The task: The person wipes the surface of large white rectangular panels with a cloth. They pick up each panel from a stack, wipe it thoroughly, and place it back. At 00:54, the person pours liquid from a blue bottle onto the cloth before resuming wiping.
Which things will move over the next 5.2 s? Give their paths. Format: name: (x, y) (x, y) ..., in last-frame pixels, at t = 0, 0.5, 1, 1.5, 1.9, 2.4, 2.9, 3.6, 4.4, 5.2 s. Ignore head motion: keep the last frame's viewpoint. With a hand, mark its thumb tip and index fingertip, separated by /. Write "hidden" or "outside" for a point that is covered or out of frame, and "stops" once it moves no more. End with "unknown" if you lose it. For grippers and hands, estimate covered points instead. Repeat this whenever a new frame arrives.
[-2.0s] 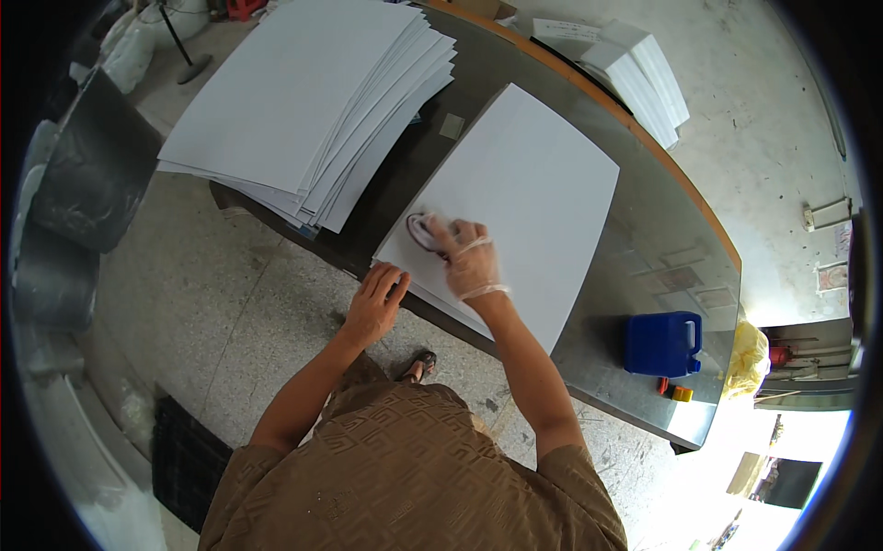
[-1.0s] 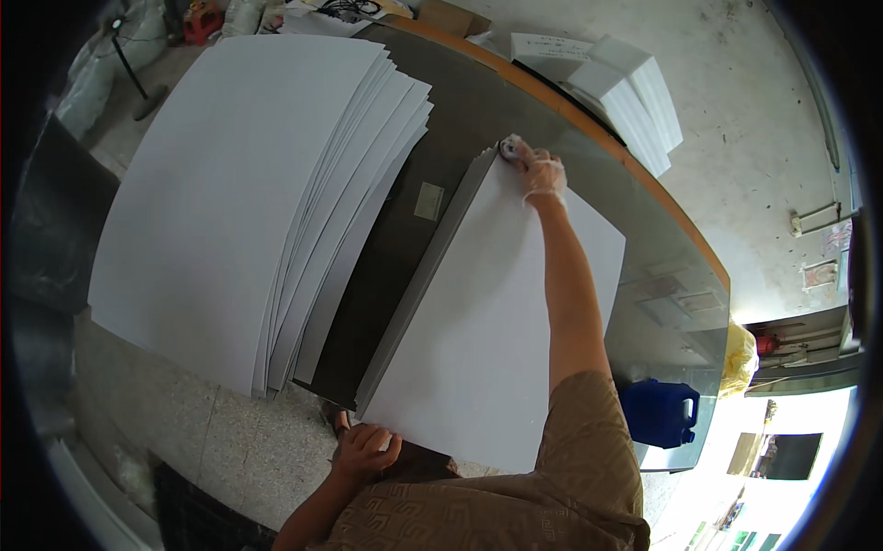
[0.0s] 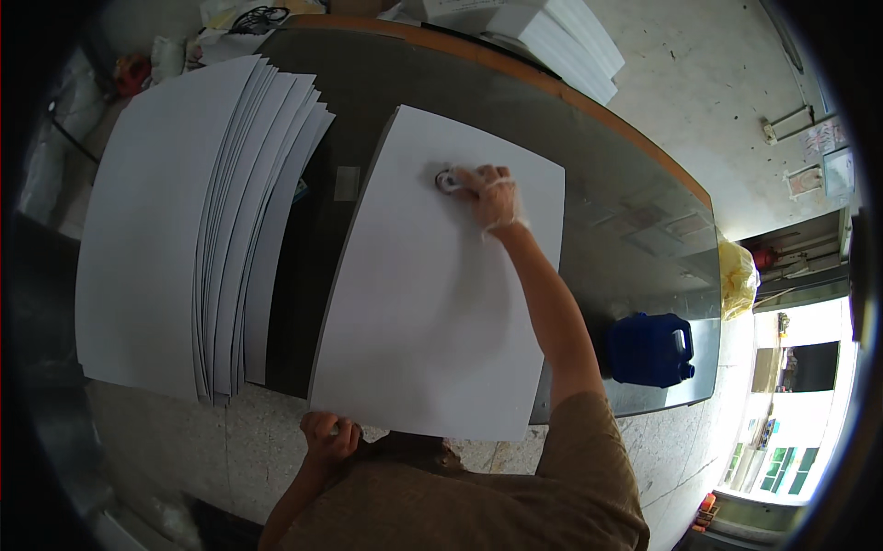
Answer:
crumpled grey-white cloth: (453, 180) (471, 370) (517, 212) (514, 251) (522, 447) (542, 420) (546, 418) (507, 424) (340, 379) (419, 106)
large white rectangular panel: (439, 273) (439, 273) (439, 273) (439, 273) (439, 273) (439, 273) (446, 259) (158, 206) (153, 222) (153, 222)
left hand: (348, 423)/(348, 421) (350, 419)/(345, 418) (344, 421)/(345, 422) (342, 419)/(345, 414) (342, 418)/(337, 403) (332, 392)/(314, 372) (368, 398)/(369, 387) (96, 339)/(99, 327) (368, 419)/(367, 409) (365, 425)/(368, 429)
right hand: (462, 198)/(456, 177) (482, 376)/(475, 351) (520, 230)/(522, 207) (518, 268)/(521, 245) (520, 447)/(526, 428) (571, 412)/(552, 404) (577, 407)/(555, 398) (542, 411)/(510, 403) (355, 393)/(345, 373) (420, 116)/(422, 99)

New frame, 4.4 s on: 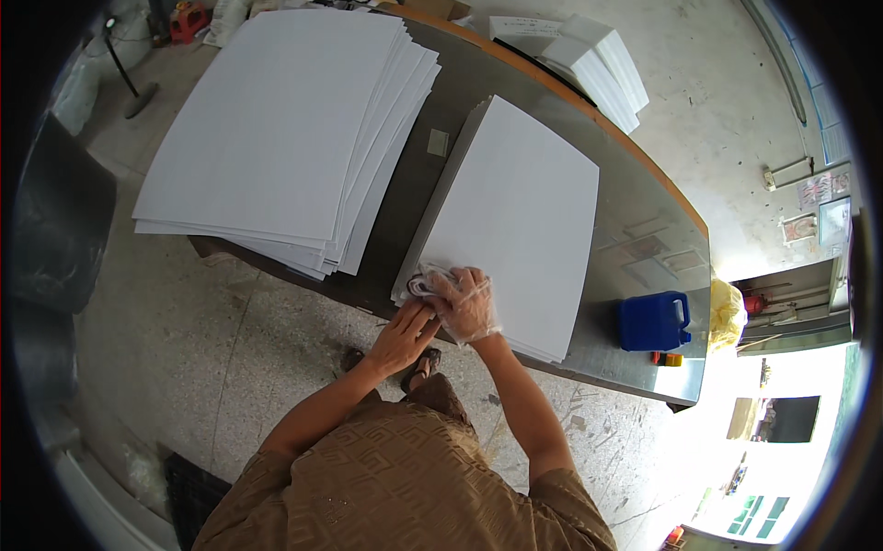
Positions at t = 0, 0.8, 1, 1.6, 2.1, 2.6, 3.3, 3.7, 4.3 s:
crumpled grey-white cloth: (426, 284) (503, 102) (481, 173) (525, 142) (513, 296) (550, 167) (529, 359) (587, 162) (528, 325)
left hand: (431, 336)/(436, 322) (426, 342)/(433, 342) (427, 338)/(432, 339) (425, 343)/(431, 342) (420, 338)/(427, 338) (408, 350)/(414, 348) (411, 338)/(419, 333) (413, 346)/(421, 338) (431, 318)/(418, 290)
right hand: (434, 300)/(435, 276) (503, 110)/(505, 97) (488, 188)/(490, 167) (522, 155)/(526, 140) (518, 297)/(523, 270) (551, 183)/(556, 165) (533, 369)/(540, 341) (582, 173)/(590, 164) (532, 335)/(541, 313)

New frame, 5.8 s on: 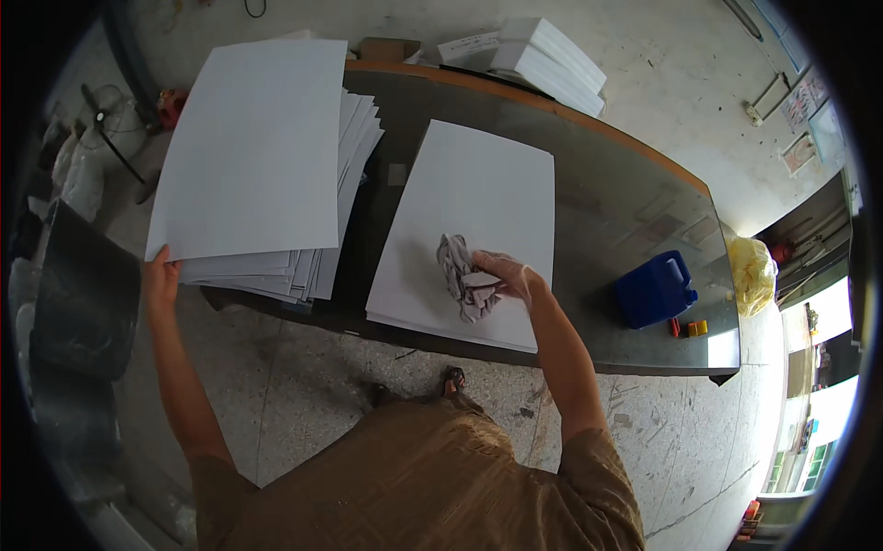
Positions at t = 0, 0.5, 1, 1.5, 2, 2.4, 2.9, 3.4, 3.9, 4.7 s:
crumpled grey-white cloth: (465, 277) (458, 281) (458, 281) (458, 281) (450, 268) (385, 296) (431, 148) (431, 247) (456, 198) (486, 317)
large white rectangular panel: (255, 149) (254, 181) stops
left hand: (166, 245)/(167, 236) (163, 270)/(166, 278) (283, 338)/(281, 332) (334, 343)/(333, 339) (392, 347)/(396, 325) (404, 354)/(403, 330) (406, 353)/(402, 341) (397, 350)/(397, 339) (395, 357)/(396, 348) (389, 349)/(387, 342)
right hand: (487, 250)/(472, 254) (532, 210)/(533, 195) (555, 213)/(532, 196) (575, 234)/(547, 217) (444, 290)/(458, 255) (396, 316)/(385, 289) (441, 159)/(436, 145) (446, 264)/(435, 240) (466, 209)/(465, 190) (497, 333)/(492, 302)

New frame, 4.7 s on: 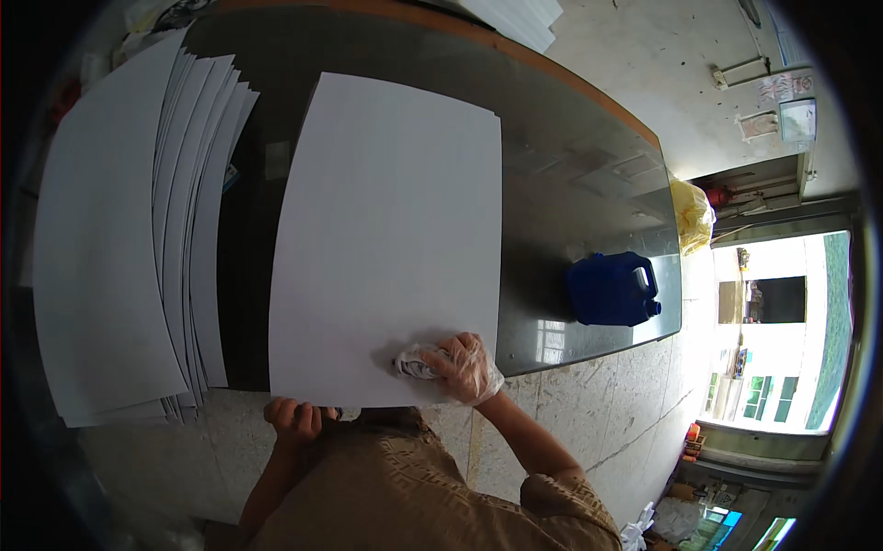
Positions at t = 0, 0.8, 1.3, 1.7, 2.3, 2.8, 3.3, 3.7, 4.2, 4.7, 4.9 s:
crumpled grey-white cloth: (418, 362) (453, 263) (455, 333) (433, 303) (504, 271) (466, 314) (456, 332) (446, 324) (473, 325) (452, 322) (458, 330)
large white rectangular panel: (389, 237) (389, 237) (389, 237) (389, 237) (319, 228) (93, 223) (124, 189) (185, 124) (116, 177) (98, 214) (89, 232)
left hand: (312, 404)/(308, 408) (309, 404)/(305, 400) (294, 389)/(272, 369) (273, 373)/(256, 358) (221, 411)/(192, 376) (62, 372)/(60, 362) (96, 374)/(85, 394) (269, 262)/(255, 249) (125, 320)/(120, 299) (120, 362)/(113, 338) (117, 367)/(113, 349)
right hand: (432, 372)/(424, 346) (457, 281)/(469, 261) (459, 340)/(460, 315) (427, 341)/(447, 298) (501, 287)/(510, 269) (477, 324)/(473, 307) (455, 341)/(453, 327) (447, 336)/(445, 318) (478, 335)/(476, 318) (458, 334)/(454, 321) (464, 340)/(459, 329)

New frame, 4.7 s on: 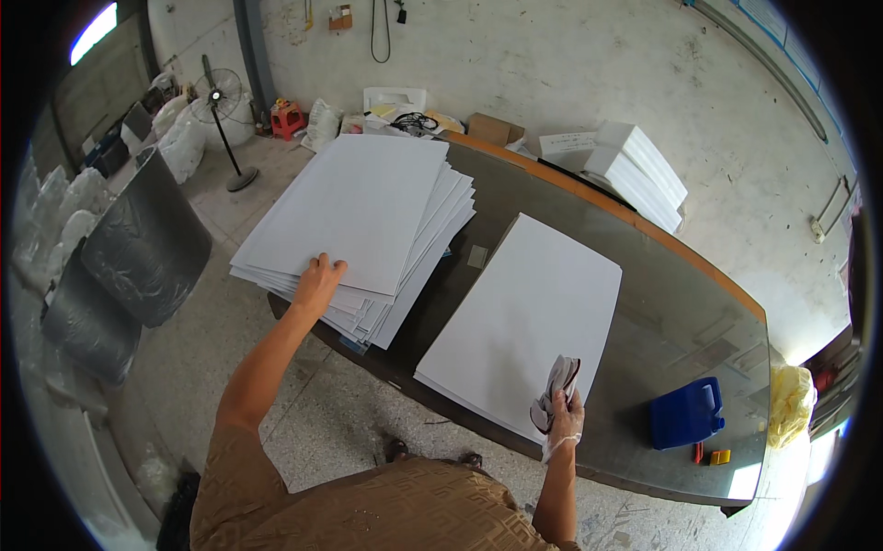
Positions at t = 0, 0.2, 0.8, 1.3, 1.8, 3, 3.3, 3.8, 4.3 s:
crumpled grey-white cloth: (556, 391) (557, 401) (566, 406) (509, 360) (462, 357) (526, 219) (473, 380) (546, 235) (505, 408)
large white rectangular panel: (352, 209) (338, 214) (344, 217) (336, 222) stops
left hand: (321, 283)/(333, 267) (316, 283)/(325, 273) (358, 289)/(347, 278) (385, 298)/(369, 278) (408, 373)/(410, 359) (434, 422)/(442, 414) (436, 415)/(442, 408) (434, 420)/(438, 414) (431, 410)/(438, 407)
right hand: (558, 392)/(558, 386) (561, 399)/(560, 394) (565, 405)/(568, 397) (507, 365)/(525, 347) (468, 376)/(468, 349) (528, 229)/(532, 217) (473, 392)/(478, 365) (543, 246)/(549, 233) (511, 418)/(513, 391)

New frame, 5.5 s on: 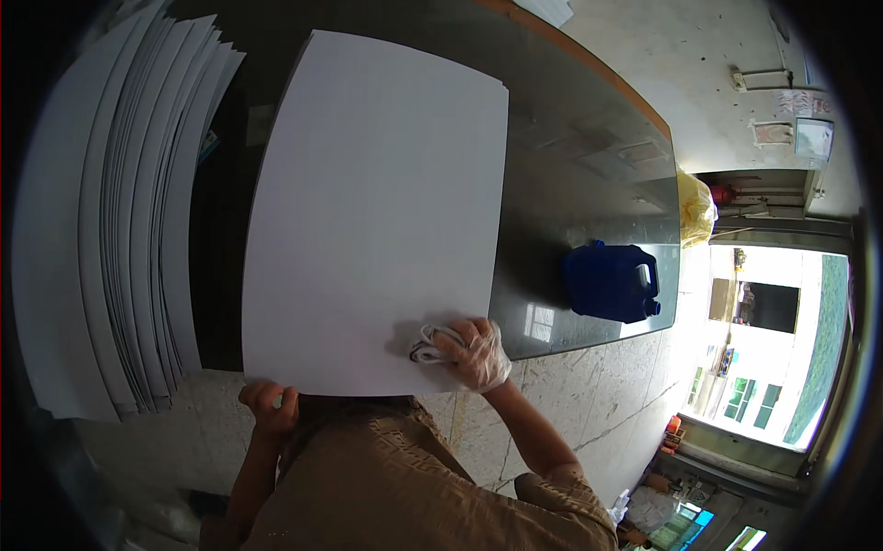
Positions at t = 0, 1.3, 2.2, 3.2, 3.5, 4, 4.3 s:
crumpled grey-white cloth: (435, 344) (505, 367) (493, 337) (486, 328) (442, 348) (270, 339) (272, 295)
large white rectangular panel: (377, 214) (377, 214) (368, 222) (60, 240) (51, 300) stops
left hand: (290, 392)/(293, 391) (257, 377)/(243, 353) (289, 376)/(284, 355) (48, 361)/(51, 349) (61, 399)/(66, 400) (311, 381)/(305, 368) (317, 381)/(309, 371)
right hand: (442, 353)/(435, 330) (505, 359)/(520, 340) (512, 324)/(488, 311) (510, 318)/(500, 295) (435, 336)/(448, 306) (283, 353)/(270, 326) (287, 306)/(270, 281)

